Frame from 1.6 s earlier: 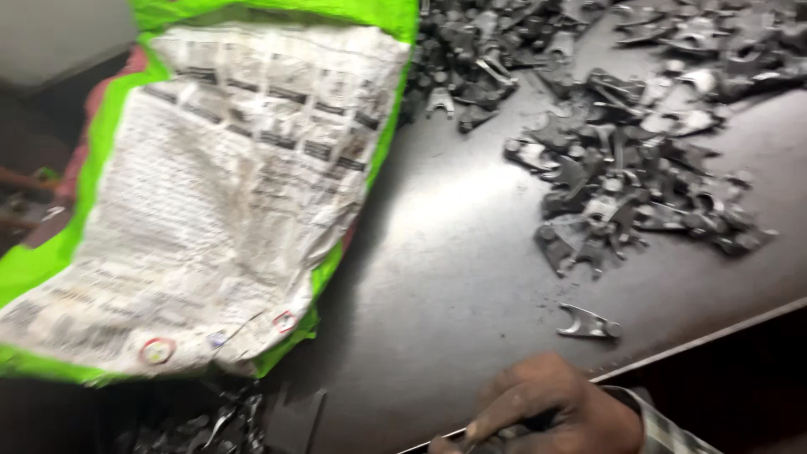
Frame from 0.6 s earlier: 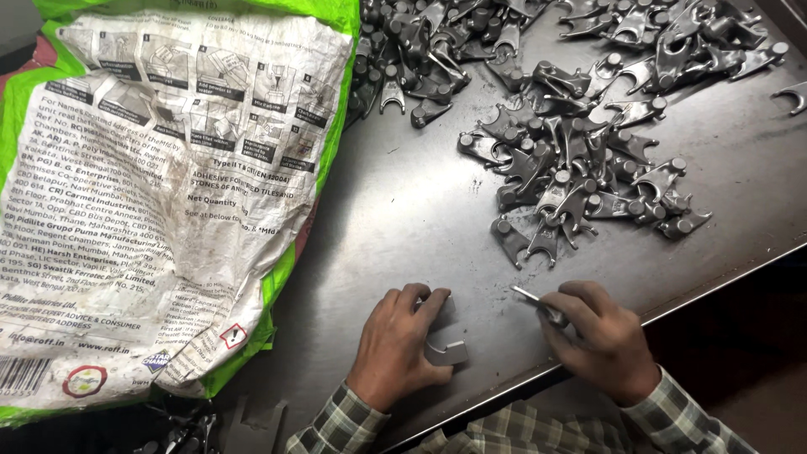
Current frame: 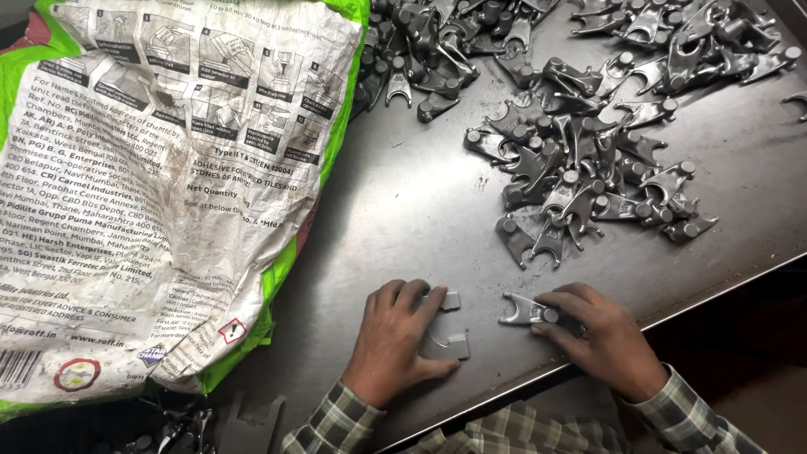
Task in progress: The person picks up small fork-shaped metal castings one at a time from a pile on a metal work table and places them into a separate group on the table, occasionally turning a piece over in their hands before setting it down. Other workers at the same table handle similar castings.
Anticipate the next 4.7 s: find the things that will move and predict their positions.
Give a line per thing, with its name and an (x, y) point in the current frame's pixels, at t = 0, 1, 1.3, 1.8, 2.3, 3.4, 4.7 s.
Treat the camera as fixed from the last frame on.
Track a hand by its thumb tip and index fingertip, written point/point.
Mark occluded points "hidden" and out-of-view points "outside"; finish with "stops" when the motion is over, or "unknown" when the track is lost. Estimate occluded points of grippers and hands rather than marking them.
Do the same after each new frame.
flat U-shaped metal gauge: (444, 333) (450, 333) (448, 332) (456, 318) (441, 295) (450, 322) (454, 325)
fork-shaped metal casting: (527, 311) (486, 320) (482, 318) (560, 277) (358, 368) (293, 381) (293, 381)
fork-shaped metal casting: (549, 243) (549, 243) (549, 243) (549, 243) (549, 243) (549, 243) (540, 295)
left hand: (449, 369)/(439, 289) (460, 367)/(450, 292) (460, 365)/(452, 291) (475, 346)/(459, 275) (469, 445)/(447, 413) (462, 354)/(448, 279) (470, 352)/(456, 280)
right hand: (538, 329)/(537, 297) (504, 334)/(491, 304) (499, 330)/(489, 302) (580, 297)/(570, 257) (425, 357)/(410, 318) (554, 286)/(543, 264) (540, 311)/(530, 280)

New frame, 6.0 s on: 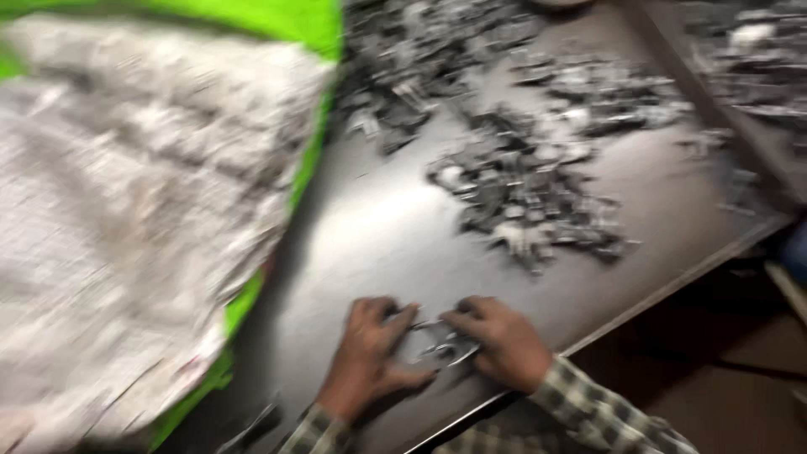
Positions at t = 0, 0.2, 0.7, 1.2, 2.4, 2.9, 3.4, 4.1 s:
fork-shaped metal casting: (448, 343) (473, 337) (652, 188) hidden hidden hidden hidden hidden
fork-shaped metal casting: hidden hidden hidden (536, 224) (456, 335) (550, 285) hidden hidden
fork-shaped metal casting: hidden hidden (506, 243) (506, 243) (506, 243) (506, 243) (480, 309) (440, 337)
left hand: (424, 379)/(411, 309) (409, 365)/(404, 306) (405, 354)/(398, 307) (418, 377)/(408, 307) (434, 382)/(418, 307) stops
right hand: (484, 347)/(449, 315) (512, 344)/(484, 311) (626, 189)/(638, 163) (513, 229)/(532, 210) (472, 346)/(464, 319) (524, 280)/(514, 263) (497, 316)/(490, 287) (463, 348)/(452, 318)

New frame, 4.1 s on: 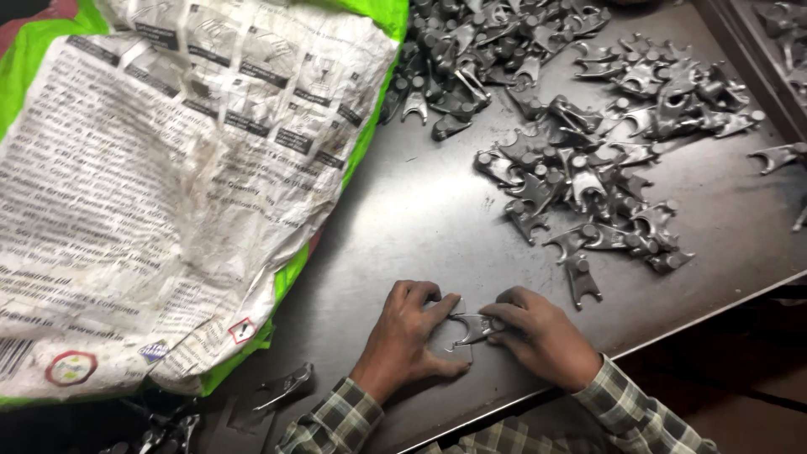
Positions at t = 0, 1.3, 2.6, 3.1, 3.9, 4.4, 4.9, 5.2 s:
flat U-shaped metal gauge: (448, 343) (452, 343) (452, 342) (452, 342) (431, 339) (423, 314) (418, 310) (437, 338)
fork-shaped metal casting: (581, 280) (584, 287) (629, 294) hidden hidden hidden hidden hidden
fork-shaped metal casting: hidden hidden (570, 247) (549, 280) (521, 325) hidden hidden hidden
fork-shaped metal casting: hidden hidden hidden hidden (606, 254) (606, 254) (581, 272) (510, 325)
left hand: (460, 368)/(452, 299) (460, 373)/(455, 304) (460, 368)/(454, 301) (460, 369)/(455, 301) (429, 341)/(437, 295) (420, 308)/(440, 296) (409, 305)/(429, 292) (440, 366)/(437, 300)
right hand: (493, 343)/(485, 312) (611, 291)/(564, 260) (592, 304)/(591, 280) (564, 294)/(557, 264) (552, 349)/(541, 313) (759, 147)/(804, 98) (593, 283)/(579, 255) (520, 340)/(521, 312)

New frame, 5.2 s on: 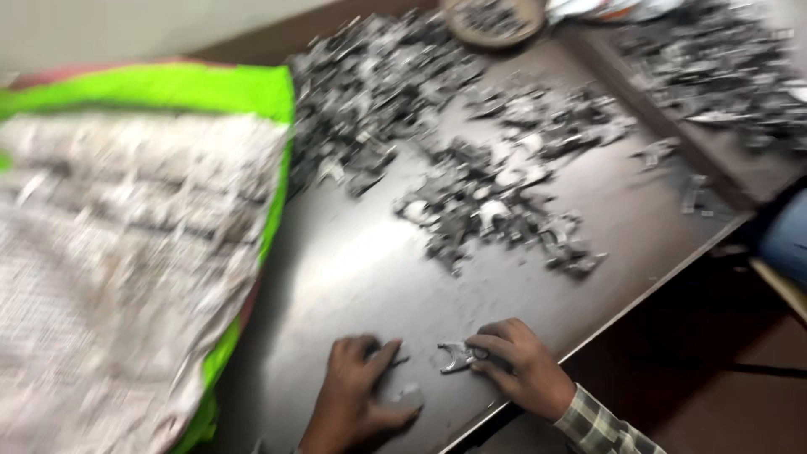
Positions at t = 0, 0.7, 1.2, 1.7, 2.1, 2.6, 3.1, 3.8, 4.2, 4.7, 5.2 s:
flat U-shaped metal gauge: (398, 383) (403, 384) (410, 388) stops
fork-shaped metal casting: (459, 356) (438, 369) (429, 373) (614, 293) hidden hidden hidden hidden hidden hidden hidden
fork-shaped metal casting: hidden hidden hidden (588, 262) (561, 307) (463, 357) (438, 370) hidden hidden hidden hidden
fork-shaped metal casting: hidden hidden hidden hidden hidden (559, 238) (559, 238) (561, 245) (504, 322) (436, 372) (579, 303)
left hand: (405, 412)/(392, 345) (418, 414)/(403, 341) (418, 418)/(406, 344) (420, 417)/(411, 344) (422, 415)/(412, 344) (429, 415)/(417, 343) (426, 412)/(415, 342) (421, 415)/(411, 343) (425, 413)/(413, 343) (426, 411)/(414, 342) (420, 413)/(409, 344)
right hand: (477, 367)/(472, 339) (457, 376)/(449, 350) (453, 382)/(446, 362) (585, 280)/(590, 277) (552, 309)/(557, 291) (477, 368)/(472, 343) (452, 379)/(444, 353) (555, 258)/(570, 245) (522, 334)/(519, 306) (470, 379)/(445, 352) (579, 283)/(570, 282)

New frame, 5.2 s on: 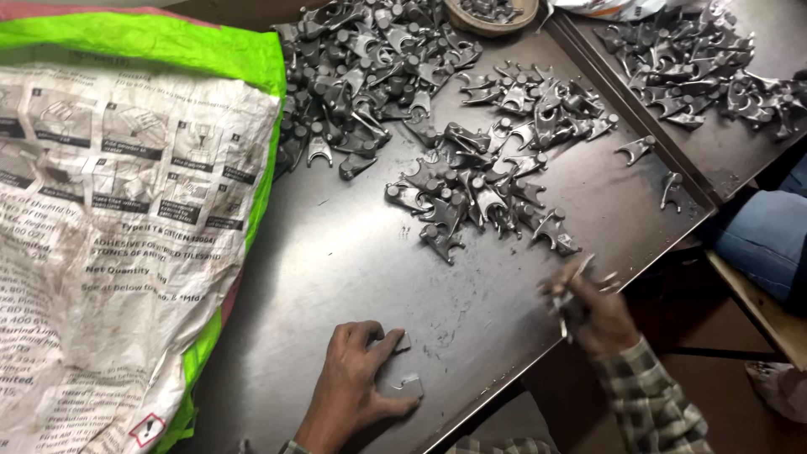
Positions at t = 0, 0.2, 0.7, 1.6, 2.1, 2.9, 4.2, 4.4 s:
flat U-shaped metal gauge: (401, 375) (398, 377) (403, 376) (399, 377) (398, 375) (376, 354) (405, 372) (405, 373)
fork-shaped metal casting: (567, 293) (597, 249) hidden hidden hidden hidden hidden hidden
fork-shaped metal casting: (554, 233) (553, 233) (492, 319) (432, 357) (428, 355) (404, 358) (459, 339) (455, 347)
left hand: (408, 403)/(397, 333) (407, 404)/(398, 331) (412, 403)/(400, 332) (411, 404)/(403, 334) (411, 402)/(400, 330) (367, 348)/(391, 326) (418, 402)/(402, 331) (418, 401)/(402, 331)
right hand: (565, 273)/(555, 272) (569, 247)/(580, 230) (511, 334)/(502, 311) (479, 369)/(439, 350) (446, 364)/(432, 342) (671, 128)/(705, 92) (468, 353)/(462, 325) (464, 362)/(455, 336)

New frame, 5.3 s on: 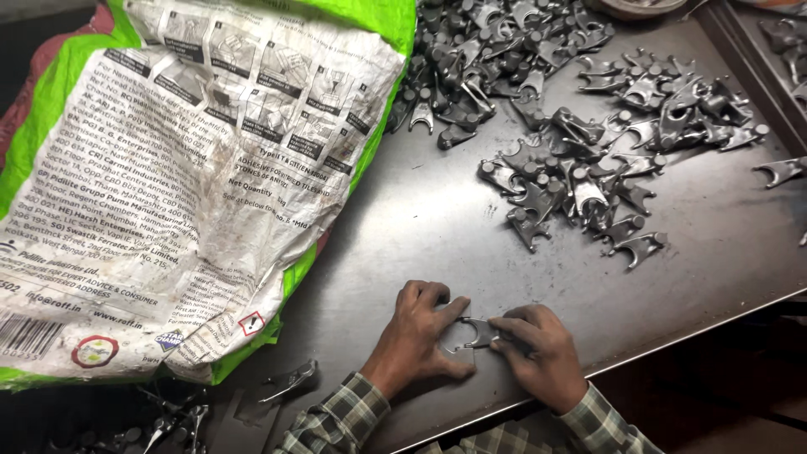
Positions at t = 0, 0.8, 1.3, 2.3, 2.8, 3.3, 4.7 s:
fork-shaped metal casting: (641, 248) (666, 256) (546, 319) (669, 252) hidden hidden hidden
fork-shaped metal casting: (623, 231) (623, 231) (623, 231) (623, 231) (568, 291) (480, 334) hidden
left hand: (467, 372)/(462, 303) (461, 368)/(455, 303) (469, 369)/(464, 302) (463, 367)/(459, 303) (467, 370)/(462, 304) (465, 370)/(459, 303) (450, 370)/(447, 309)
right hand: (498, 344)/(495, 319) (648, 255)/(652, 222) (554, 328)/(555, 307) (630, 255)/(637, 233) (584, 310)/(584, 282) (513, 361)/(494, 321) (460, 155)/(495, 116)

